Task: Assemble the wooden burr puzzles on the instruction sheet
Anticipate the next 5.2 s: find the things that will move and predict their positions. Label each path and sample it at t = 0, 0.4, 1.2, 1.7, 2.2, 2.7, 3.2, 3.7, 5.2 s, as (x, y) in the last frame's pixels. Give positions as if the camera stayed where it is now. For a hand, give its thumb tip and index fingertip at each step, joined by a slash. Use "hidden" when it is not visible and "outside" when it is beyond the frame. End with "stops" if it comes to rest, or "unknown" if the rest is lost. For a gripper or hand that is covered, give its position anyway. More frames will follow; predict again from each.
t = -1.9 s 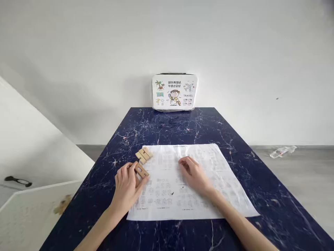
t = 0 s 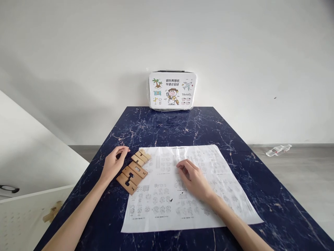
light notched wooden block: (138, 160) (138, 160) (141, 160) (165, 169) (169, 173) (168, 169) (163, 168) (164, 168) (173, 171)
light notched wooden block: (141, 157) (141, 157) (144, 157) (170, 167) (175, 171) stops
light notched wooden block: (145, 154) (145, 154) (147, 155) (174, 165) (179, 169) (183, 167) (196, 163) (186, 162) (182, 166)
left hand: (129, 148)/(129, 149) (137, 153)/(135, 152) (151, 158)/(143, 146) (177, 173)/(174, 156) (178, 183)/(173, 160) (175, 179)/(170, 158) (165, 159)/(167, 177) (166, 161)/(172, 170) (173, 170)/(176, 166)
right hand: (181, 169)/(177, 170) (181, 169)/(177, 169) (181, 168)/(177, 170) (184, 166)/(180, 165) (179, 174)/(178, 164) (178, 177)/(181, 157) (200, 154)/(193, 172) (190, 160)/(182, 165) (182, 168)/(175, 172)

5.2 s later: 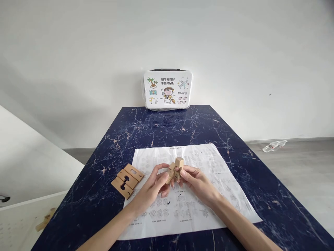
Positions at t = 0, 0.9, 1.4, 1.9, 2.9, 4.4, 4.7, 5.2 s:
light notched wooden block: (170, 174) (164, 168) (165, 172) (157, 169) (167, 174) (153, 157) (153, 156) (161, 161)
light notched wooden block: (172, 175) (172, 175) (172, 175) (172, 175) (172, 175) (172, 175) (165, 181) (178, 172)
light notched wooden block: (178, 168) (186, 159) (183, 161) (183, 161) (174, 175) (156, 161) (155, 161) (162, 166)
left hand: (169, 173)/(173, 169) (160, 166)/(164, 172) (171, 176)/(169, 165) (148, 158)/(166, 173) (173, 179)/(173, 161) (164, 167)/(156, 152) (162, 166)/(154, 152) (171, 176)/(161, 156)
right hand: (179, 171)/(171, 175) (189, 160)/(184, 165) (186, 162)/(182, 167) (186, 163)/(182, 166) (174, 178)/(175, 174) (172, 181)/(170, 171) (167, 193)/(162, 186) (177, 180)/(177, 165)

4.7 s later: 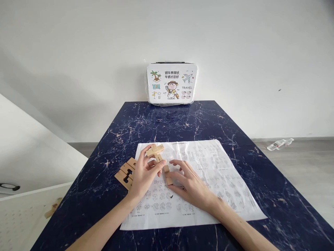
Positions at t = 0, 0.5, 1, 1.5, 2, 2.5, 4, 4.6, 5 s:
light notched wooden block: (155, 150) (163, 155) (162, 155) (169, 160) (170, 161) (172, 166) (170, 171) (208, 144) (212, 151)
light notched wooden block: (168, 174) (181, 165) (178, 161) (177, 165) (179, 167) (178, 173) (176, 172) (208, 143) (213, 151)
light notched wooden block: (158, 155) (165, 160) (164, 160) (170, 166) (171, 168) (173, 171) (174, 170) (208, 144) (212, 151)
flat brown slat with oval hole: (133, 163) (133, 163) (133, 163) (133, 163) (133, 163) (133, 163) (133, 163) (133, 163) (133, 171)
left hand: (165, 160)/(157, 146) (173, 170)/(163, 150) (172, 168)/(161, 148) (175, 172)/(169, 153) (178, 177)/(172, 155) (178, 178)/(176, 160) (178, 181)/(176, 158) (163, 167)/(161, 153) (139, 180)/(125, 160)
right hand: (170, 186)/(164, 180) (180, 174)/(179, 159) (183, 161)/(176, 156) (181, 164)/(169, 161) (181, 172)/(176, 160) (177, 177)/(178, 162) (180, 167)/(180, 178) (212, 142)/(213, 148) (210, 145)/(221, 143)

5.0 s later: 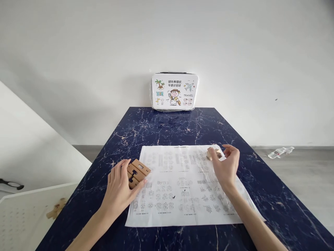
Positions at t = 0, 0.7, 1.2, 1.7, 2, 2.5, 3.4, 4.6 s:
flat brown notched slat: (131, 182) (137, 178) (135, 178) (156, 182) (168, 178) (164, 172) (163, 157) (175, 169)
flat brown notched slat: (136, 173) (142, 172) (140, 173) (163, 179) (178, 176) (174, 171) stops
flat brown slat with oval hole: (141, 167) (147, 167) (145, 169) (169, 175) (184, 174) (184, 172) (189, 157) (182, 159)
left hand: (144, 179)/(132, 160) (149, 174)/(141, 158) (146, 174)/(138, 160) (167, 184)/(161, 161) (181, 193)/(177, 158) (169, 187)/(168, 160) (164, 164)/(164, 148) (172, 172)/(176, 166)
right hand: (212, 148)/(222, 147) (184, 171)/(181, 168) (185, 171)/(181, 170) (184, 170)/(182, 169) (183, 168)/(181, 164) (178, 187)/(179, 165) (188, 161)/(187, 165) (183, 171)/(177, 154)

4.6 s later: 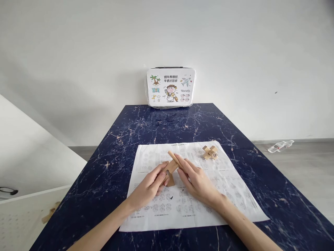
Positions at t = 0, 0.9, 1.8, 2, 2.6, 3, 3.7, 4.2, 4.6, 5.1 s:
flat brown notched slat: (170, 169) (171, 174) (171, 175) (171, 176) (171, 175) (172, 175) (170, 175) (170, 175) (157, 159) (158, 159)
flat brown notched slat: (170, 179) (170, 179) (170, 179) (170, 179) (170, 179) (170, 179) (170, 179) (170, 179) (170, 179) (180, 160)
flat brown slat with oval hole: (175, 158) (175, 164) (175, 167) (174, 166) (172, 165) (174, 174) (172, 171) (172, 172) (156, 157) (157, 155)
left hand: (168, 171)/(173, 165) (172, 175)/(175, 181) (172, 177)/(179, 177) (172, 176)/(179, 173) (171, 175)/(177, 173) (172, 175)/(178, 177) (172, 174)/(177, 181) (171, 172)/(175, 182) (158, 159)/(164, 163) (159, 159)/(164, 160)
right hand: (180, 170)/(173, 153) (175, 177)/(169, 159) (174, 180)/(168, 160) (174, 179)/(167, 161) (174, 178)/(168, 159) (173, 180)/(166, 162) (174, 181)/(164, 164) (174, 179)/(165, 163) (167, 191)/(165, 162) (179, 167)/(179, 151)

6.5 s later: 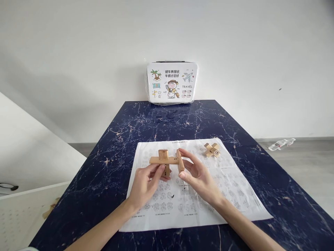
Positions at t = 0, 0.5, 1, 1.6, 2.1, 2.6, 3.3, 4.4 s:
flat brown notched slat: (164, 162) (169, 166) (172, 171) (170, 165) (168, 162) (181, 148) (204, 142) (204, 142)
flat brown notched slat: (180, 162) (177, 168) (172, 173) (169, 166) (168, 162) (181, 148) (204, 142) (204, 142)
flat brown slat with oval hole: (164, 160) (169, 165) (172, 171) (170, 160) (169, 161) (181, 147) (204, 142) (204, 142)
left hand: (166, 167)/(170, 171) (168, 171)/(173, 176) (176, 183)/(176, 191) (168, 171)/(167, 184) (166, 167)/(161, 179) (159, 155)/(164, 168) (162, 158)/(163, 168) (165, 159)/(161, 171)
right hand: (179, 172)/(178, 150) (176, 180)/(175, 152) (169, 192)/(171, 156) (181, 161)/(179, 164) (179, 165)/(179, 168) (186, 155)/(182, 161) (180, 157)/(180, 162) (174, 164)/(176, 171)

